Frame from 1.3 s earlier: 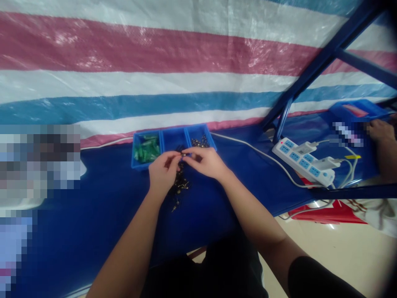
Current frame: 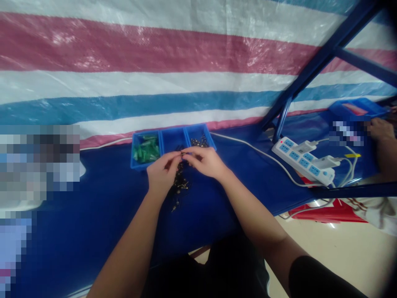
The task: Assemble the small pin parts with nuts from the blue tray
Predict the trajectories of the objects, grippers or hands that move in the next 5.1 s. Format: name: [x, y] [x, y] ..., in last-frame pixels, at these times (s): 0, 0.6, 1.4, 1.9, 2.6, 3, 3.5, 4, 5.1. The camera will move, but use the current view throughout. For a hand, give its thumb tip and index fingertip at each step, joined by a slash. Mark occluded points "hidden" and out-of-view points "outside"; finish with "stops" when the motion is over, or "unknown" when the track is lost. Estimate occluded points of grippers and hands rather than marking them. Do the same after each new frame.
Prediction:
small black and brass pin part: [182, 154] [182, 155] [182, 156] [194, 144] hidden hidden hidden hidden hidden
small black and brass pin part: hidden hidden hidden hidden hidden hidden hidden [192, 168] [184, 156]
right hand: [184, 158]/[181, 153] [185, 159]/[181, 153] [184, 160]/[181, 154] [195, 144]/[195, 142] [203, 141]/[202, 135] [191, 167]/[186, 166] [197, 167]/[190, 165] [197, 170]/[191, 172] [188, 158]/[186, 157]

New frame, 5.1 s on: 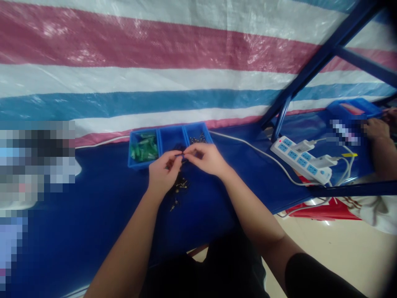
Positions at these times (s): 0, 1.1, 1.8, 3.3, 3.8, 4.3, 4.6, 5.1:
right hand: [187, 157]/[185, 156] [187, 151]/[184, 153] [185, 153]/[182, 151] [184, 155]/[181, 151] [185, 154]/[182, 152] [182, 159]/[178, 150] [182, 158]/[178, 151] [184, 154]/[182, 153]

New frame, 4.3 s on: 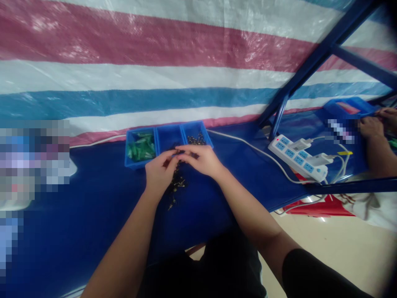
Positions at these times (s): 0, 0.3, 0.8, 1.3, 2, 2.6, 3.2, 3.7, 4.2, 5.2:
right hand: [179, 158]/[175, 149] [179, 157]/[175, 150] [181, 153]/[179, 152] [181, 156]/[178, 145] [179, 157]/[179, 144] [180, 157]/[177, 146] [185, 151]/[180, 145] [184, 161]/[178, 161] [185, 167]/[183, 169] [183, 155]/[181, 154]

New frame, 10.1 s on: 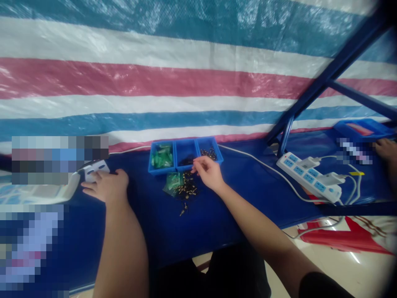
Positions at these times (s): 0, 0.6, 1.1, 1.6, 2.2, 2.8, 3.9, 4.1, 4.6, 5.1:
left hand: [121, 171]/[98, 173] [127, 170]/[110, 169] [186, 169]/[187, 159] [189, 167]/[190, 161] stops

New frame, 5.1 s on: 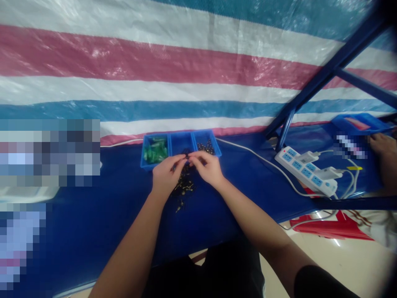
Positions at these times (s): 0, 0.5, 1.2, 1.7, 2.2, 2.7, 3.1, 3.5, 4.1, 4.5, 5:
small black and brass pin part: hidden hidden hidden hidden hidden hidden hidden hidden [192, 176] [191, 159] [189, 159]
left hand: [184, 161]/[184, 157] [184, 161]/[183, 155] [183, 161]/[182, 157] [185, 162]/[183, 156] [182, 161]/[182, 156] [184, 162]/[184, 157] [181, 160]/[181, 156] [175, 157]/[176, 157] [175, 157]/[178, 154] [187, 164]/[185, 160] [185, 163]/[185, 160]
right hand: [191, 159]/[189, 157] [191, 158]/[189, 157] [190, 159]/[188, 157] [191, 158]/[190, 157] [190, 160]/[189, 158] [190, 160]/[188, 157] [191, 159]/[189, 154] [198, 179]/[191, 178] [196, 178]/[193, 178] [193, 162]/[192, 160] [193, 163]/[190, 158]

